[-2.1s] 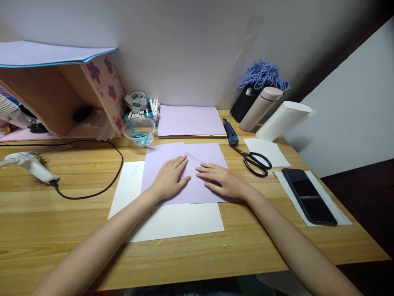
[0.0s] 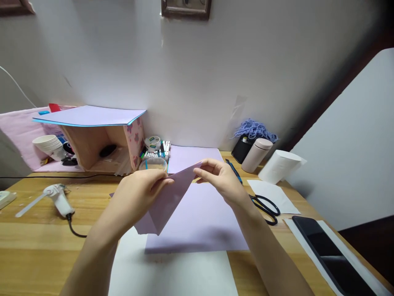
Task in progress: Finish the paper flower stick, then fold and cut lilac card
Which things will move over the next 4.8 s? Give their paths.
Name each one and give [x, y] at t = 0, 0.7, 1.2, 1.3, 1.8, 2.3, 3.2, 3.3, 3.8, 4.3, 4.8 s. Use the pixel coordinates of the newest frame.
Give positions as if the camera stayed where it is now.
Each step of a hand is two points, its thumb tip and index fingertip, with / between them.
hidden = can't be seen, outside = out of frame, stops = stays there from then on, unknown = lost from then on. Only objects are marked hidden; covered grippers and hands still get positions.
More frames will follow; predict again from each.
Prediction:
folded lilac card: [169, 199] [174, 199] [173, 194] [173, 194] [173, 195] [172, 196] [175, 205] [175, 208] [175, 212] [180, 210] [182, 209]
left hand: [170, 179]/[159, 192] [173, 180]/[161, 193] [171, 180]/[160, 193] [172, 180]/[164, 190] [180, 179]/[179, 180] [180, 179]/[179, 181] [183, 179]/[181, 185] [184, 179]/[182, 183] [184, 178]/[183, 183] [189, 178]/[187, 181] [188, 177]/[186, 185]
right hand: [194, 170]/[194, 169] [203, 165]/[199, 160] [204, 165]/[201, 163] [204, 166]/[201, 163] [201, 170]/[197, 167] [202, 169]/[198, 167] [198, 172]/[197, 171] [199, 170]/[198, 172] [205, 165]/[199, 170] [205, 166]/[204, 168] [207, 165]/[207, 168]

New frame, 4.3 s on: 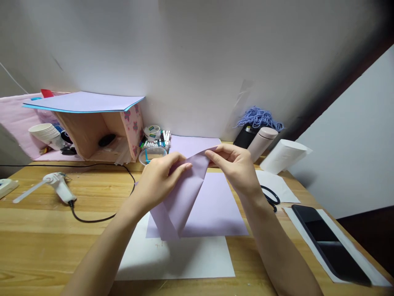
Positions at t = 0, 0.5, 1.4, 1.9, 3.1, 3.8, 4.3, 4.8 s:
folded lilac card: [180, 197] [182, 197] [176, 196] [177, 195] [179, 185] [170, 201] [159, 190] [161, 186]
left hand: [189, 165]/[187, 169] [188, 164]/[186, 172] [187, 165]/[183, 172] [186, 164]/[180, 171] [181, 160]/[172, 169] [181, 158]/[173, 166] [160, 146]/[157, 153] [151, 145]/[149, 152]
right hand: [206, 152]/[205, 155] [209, 152]/[209, 155] [203, 147]/[204, 163] [196, 159]/[196, 163] [189, 166]/[190, 172] [177, 184]/[182, 191] [178, 192]/[187, 198] [185, 187]/[189, 194]

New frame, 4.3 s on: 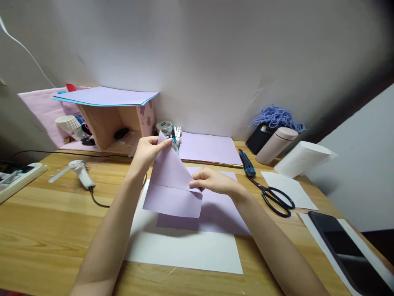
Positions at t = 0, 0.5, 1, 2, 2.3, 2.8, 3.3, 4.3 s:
folded lilac card: [171, 183] [173, 179] [195, 181] [213, 196] [215, 188] [215, 182] [222, 187] [214, 164]
black scissors: [270, 196] [270, 196] [270, 196] [270, 196] [268, 194] [268, 193] [265, 190] [238, 206]
left hand: [174, 140]/[170, 147] [166, 138]/[163, 145] [170, 142]/[170, 149] [213, 175]/[206, 182] [209, 172]/[206, 180] [206, 167]/[204, 173] [219, 179]/[213, 181] [207, 161]/[199, 170]
right hand: [189, 186]/[198, 193] [197, 181]/[200, 188] [218, 174]/[221, 180] [229, 169]/[228, 174] [270, 190]/[269, 190] [265, 198]/[272, 202] [241, 191]/[251, 193] [250, 205]/[231, 218]

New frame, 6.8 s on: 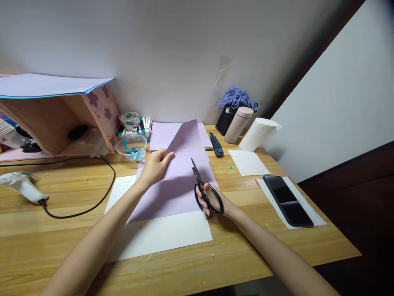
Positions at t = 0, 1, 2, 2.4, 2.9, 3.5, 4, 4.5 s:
folded lilac card: [182, 156] [185, 158] [186, 162] [186, 163] [186, 166] [180, 172] stops
left hand: [173, 153]/[164, 163] [178, 157]/[171, 166] [181, 161]/[177, 168] [182, 162]/[179, 169] [184, 163]/[182, 169] [177, 155]/[178, 164] [177, 156]/[179, 165] [181, 161]/[178, 170]
right hand: [206, 184]/[199, 197] [204, 181]/[198, 196] [202, 180]/[196, 195] [199, 181]/[197, 195] [200, 180]/[197, 194] [196, 182]/[193, 196] stops

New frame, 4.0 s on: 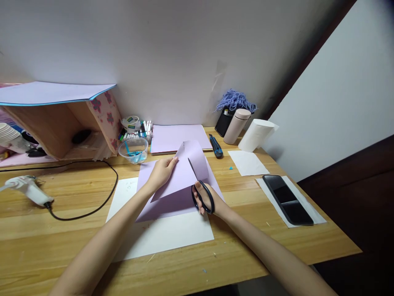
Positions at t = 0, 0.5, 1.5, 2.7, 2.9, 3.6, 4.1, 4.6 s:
folded lilac card: [182, 173] [182, 175] [183, 178] [175, 181] [172, 180] [171, 184] [172, 185] [167, 191]
black scissors: [198, 185] [198, 184] [199, 186] [193, 182] [191, 181] [192, 183] [191, 182] [189, 185]
left hand: [178, 158]/[180, 166] [182, 162]/[179, 171] [184, 163]/[180, 173] [178, 158]/[178, 168] stops
right hand: [195, 180]/[193, 195] [197, 180]/[193, 196] [196, 181]/[193, 197] [191, 178]/[190, 199] [190, 174]/[190, 199] [191, 176]/[188, 202] [188, 178]/[188, 198] [187, 181]/[182, 200]

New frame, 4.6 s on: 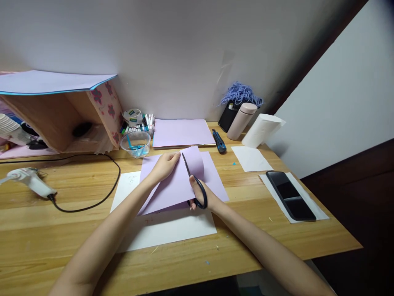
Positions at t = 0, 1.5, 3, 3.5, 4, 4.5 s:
folded lilac card: [175, 185] [177, 187] [165, 190] stops
black scissors: [193, 180] [195, 181] [229, 161] [217, 165] [216, 163] [223, 164]
lilac card strip: hidden [191, 158] [191, 155] [229, 135] [197, 134] [198, 134]
left hand: [183, 152]/[181, 165] [186, 154]/[184, 167] [195, 157]/[189, 155] [218, 136]/[217, 136] [190, 134]/[187, 131] [191, 144]/[192, 138]
right hand: [191, 176]/[185, 194] [193, 175]/[185, 198] [229, 163]/[233, 166] [221, 168]/[224, 166] [220, 167]/[221, 163] [225, 166]/[228, 164]

